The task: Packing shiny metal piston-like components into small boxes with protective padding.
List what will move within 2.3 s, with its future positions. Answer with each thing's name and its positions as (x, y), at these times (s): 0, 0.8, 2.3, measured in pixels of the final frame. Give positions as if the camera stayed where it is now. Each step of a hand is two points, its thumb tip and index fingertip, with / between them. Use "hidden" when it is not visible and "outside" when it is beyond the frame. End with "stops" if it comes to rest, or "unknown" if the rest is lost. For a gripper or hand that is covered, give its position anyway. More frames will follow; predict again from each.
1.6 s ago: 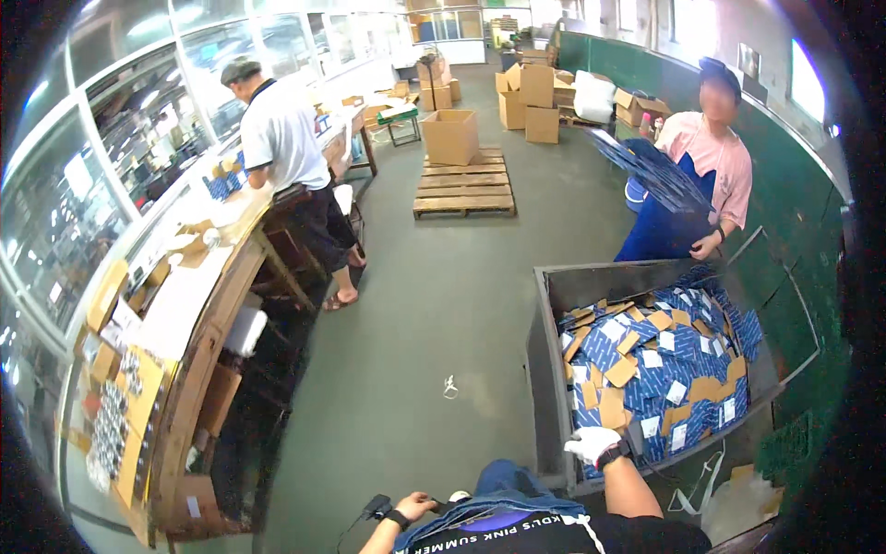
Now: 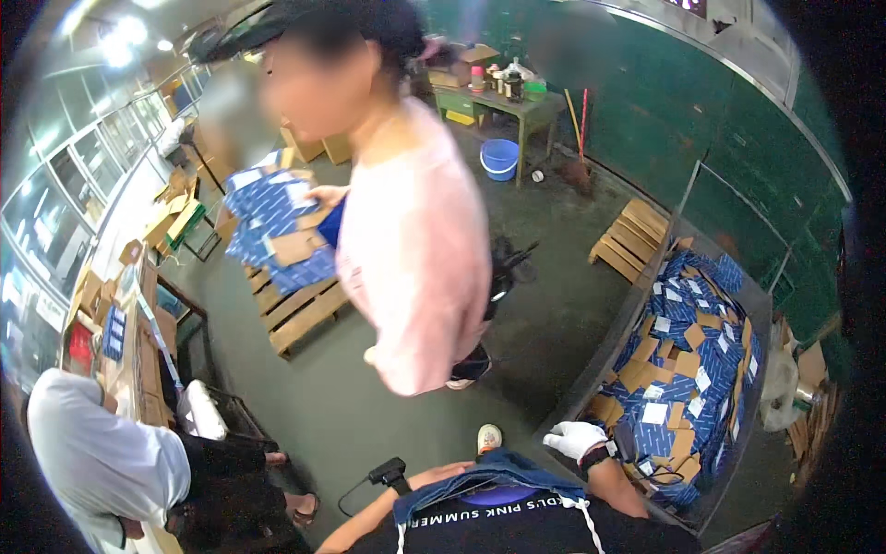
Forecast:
left hand: (463, 469)/(476, 465) (526, 319)/(522, 325) (447, 130)/(440, 134)
right hand: (545, 443)/(556, 437) (611, 392)/(625, 374) (505, 118)/(511, 124)

